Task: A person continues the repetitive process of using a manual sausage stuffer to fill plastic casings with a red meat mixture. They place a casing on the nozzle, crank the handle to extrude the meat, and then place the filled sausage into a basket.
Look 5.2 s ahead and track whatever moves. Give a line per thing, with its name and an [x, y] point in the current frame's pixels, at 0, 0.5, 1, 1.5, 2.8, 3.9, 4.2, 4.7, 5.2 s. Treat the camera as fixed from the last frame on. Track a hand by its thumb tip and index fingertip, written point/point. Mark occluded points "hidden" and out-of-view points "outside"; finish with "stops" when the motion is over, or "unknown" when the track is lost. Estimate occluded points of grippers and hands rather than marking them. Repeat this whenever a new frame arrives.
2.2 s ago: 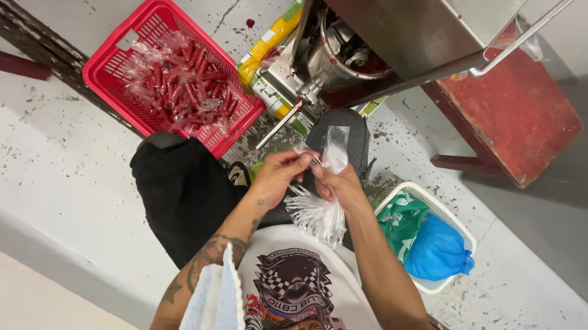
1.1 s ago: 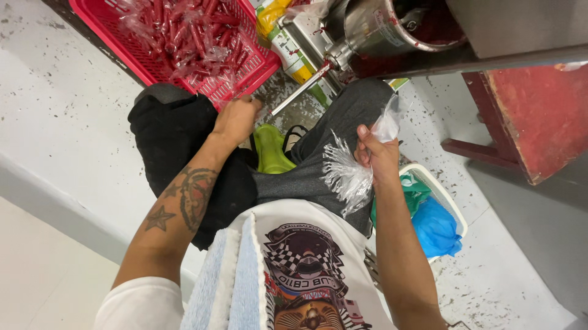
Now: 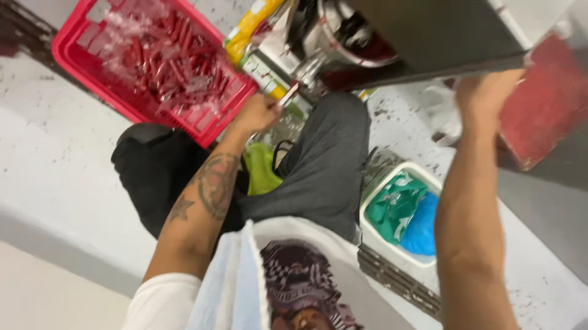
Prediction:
bundle of clear plastic casings: [452, 110] [396, 192] [391, 198] [347, 194] [309, 176] [342, 171] [460, 103] [402, 219] [567, 184]
metal crank handle with black grip: hidden [437, 119] [425, 130] [463, 82] [463, 82] [463, 82] [455, 104] [444, 133] hidden
clear plastic sausage casing: [283, 101] [251, 137] [244, 144] [243, 131] hidden hidden hidden hidden hidden
clear plastic sausage casing: hidden hidden hidden hidden [289, 146] [246, 135] [289, 95] [261, 126] [245, 142]
left hand: [280, 107]/[279, 108] [262, 123]/[263, 127] [257, 132]/[258, 135] [253, 137]/[254, 130] [285, 136]/[287, 125] [256, 139]/[252, 140] [294, 94]/[293, 104] [272, 118]/[275, 120] [262, 128]/[262, 131]
right hand: [492, 49]/[518, 28] [395, 172]/[405, 168] [386, 168]/[400, 158] [338, 159]/[335, 150] [299, 160]/[304, 158] [341, 143]/[341, 141] [452, 105]/[468, 98] [412, 191]/[442, 195] [583, 207]/[569, 215]

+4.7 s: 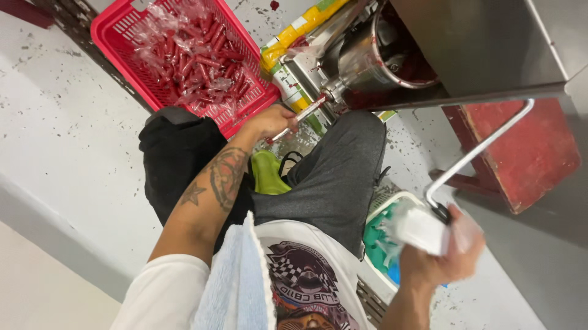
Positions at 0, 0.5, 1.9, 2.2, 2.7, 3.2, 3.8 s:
bundle of clear plastic casings: [418, 229] [558, 227] [338, 196] [332, 189] [357, 189] [359, 188] [450, 128]
metal crank handle with black grip: [473, 151] hidden [476, 110] [476, 110] [476, 110] [476, 110] [487, 110]
clear plastic sausage casing: [285, 130] [265, 143] hidden hidden hidden hidden hidden
clear plastic sausage casing: hidden hidden [325, 156] [320, 151] [240, 114] [263, 134] [287, 132]
left hand: [297, 124]/[299, 127] [284, 133]/[282, 136] [329, 150]/[318, 144] [323, 146]/[325, 139] [252, 138]/[255, 133] [262, 140]/[265, 138] [287, 127]/[289, 132]
right hand: [430, 205]/[459, 210] [571, 250]/[559, 256] [330, 170]/[335, 177] [323, 163]/[323, 166] [372, 152]/[359, 156] [373, 151]/[360, 156] [441, 136]/[448, 126]

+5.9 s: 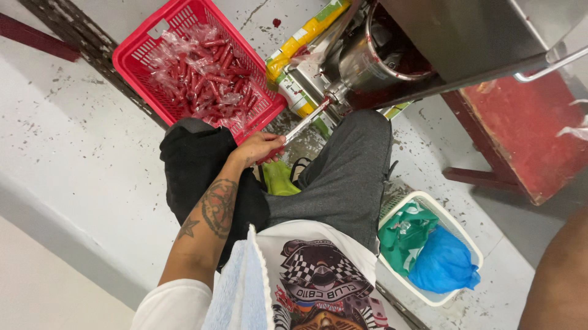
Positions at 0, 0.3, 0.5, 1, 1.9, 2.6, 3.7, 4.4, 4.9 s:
bundle of clear plastic casings: hidden hidden [404, 204] [342, 200] [366, 180] [365, 182] [525, 114] [490, 131] [423, 140]
metal crank handle with black grip: hidden hidden [460, 128] [463, 109] [463, 109] [463, 109] [559, 63] [519, 87] [561, 59]
clear plastic sausage casing: hidden hidden hidden [337, 160] [272, 141] [277, 146] [288, 138] [272, 152] [271, 153]
left hand: [285, 140]/[285, 142] [284, 147]/[286, 144] [280, 145]/[285, 144] [342, 167]/[330, 154] [281, 151]/[276, 142] [283, 146]/[282, 145] [299, 128]/[301, 132] [286, 140]/[287, 146] [283, 145]/[284, 140]

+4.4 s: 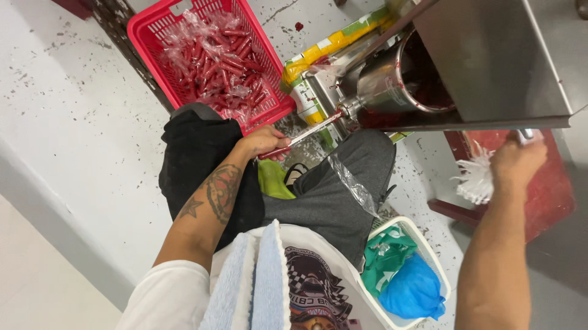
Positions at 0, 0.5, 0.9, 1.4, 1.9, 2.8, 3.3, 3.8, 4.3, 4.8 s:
bundle of clear plastic casings: [485, 171] [424, 167] [362, 210] [356, 206] [364, 199] [399, 211] [420, 218] [420, 223] [429, 180] [365, 202]
metal crank handle with black grip: [526, 136] outside outside outside outside [505, 143] [479, 150] [469, 161] [479, 139] [493, 146]
clear plastic sausage casing: [275, 151] [274, 152] [228, 19] hidden hidden hidden hidden hidden hidden hidden
clear plastic sausage casing: [354, 185] [354, 185] [357, 169] [334, 182] [261, 128] [320, 124] [286, 147] [276, 152] [274, 153] [277, 145]
left hand: [292, 142]/[291, 148] [287, 146]/[288, 142] [287, 115]/[276, 87] [338, 157]/[334, 157] [262, 142]/[268, 136] [323, 132]/[308, 131] [300, 139]/[297, 138] [294, 142]/[291, 147] [291, 146]/[291, 145] [281, 144]/[281, 143]
right hand: [512, 139]/[512, 133] [417, 174]/[425, 179] [354, 192]/[358, 185] [355, 175]/[358, 182] [377, 168]/[366, 167] unknown

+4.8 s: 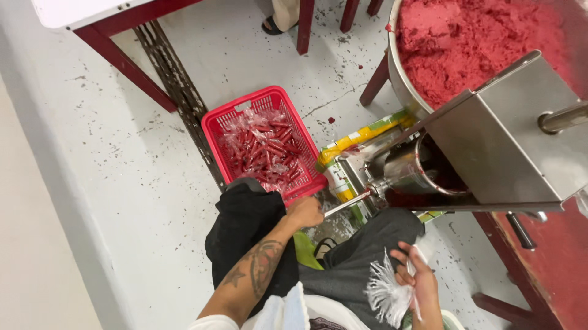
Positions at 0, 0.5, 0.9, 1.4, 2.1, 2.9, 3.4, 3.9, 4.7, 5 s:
bundle of clear plastic casings: [400, 280] [364, 272] [273, 257] [279, 250] [275, 264] [279, 251] [283, 243] stops
black cloth: [246, 234] [246, 234] [240, 240] [246, 234] [231, 248] [251, 241] [249, 235] [253, 231] stops
left hand: [318, 216]/[317, 215] [282, 190]/[275, 171] [256, 252]/[252, 227] [246, 260]/[222, 241] [205, 305]/[201, 308] [256, 239]/[222, 229] [238, 242]/[235, 248] [234, 255]/[236, 254] [224, 257]/[223, 261] [217, 247]/[214, 269]
right hand: [413, 248]/[397, 244] [366, 246]/[355, 235] [261, 229]/[254, 218] [267, 231]/[260, 216] [264, 236]/[254, 221] [271, 227]/[262, 222] [275, 222]/[268, 214] [277, 222]/[272, 213] stops

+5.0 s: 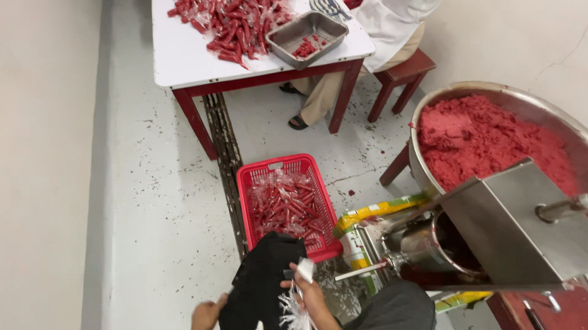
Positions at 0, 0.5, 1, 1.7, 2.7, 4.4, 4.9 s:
bundle of clear plastic casings: [299, 295] [316, 295] [328, 295] [328, 312] [326, 314] [359, 309] [360, 306]
black cloth: [265, 282] [266, 280] [267, 280] [267, 287] [275, 293] [276, 285] [276, 285]
left hand: [228, 291]/[218, 316] [292, 281]/[268, 250] [289, 316]/[287, 304] outside/[302, 326] [270, 262]/[265, 264] [360, 312]/[354, 306] [359, 293]/[363, 292]
right hand: [297, 272]/[292, 263] [318, 265]/[309, 257] [333, 279]/[323, 273] [324, 287]/[310, 283] [323, 286]/[311, 284] unknown

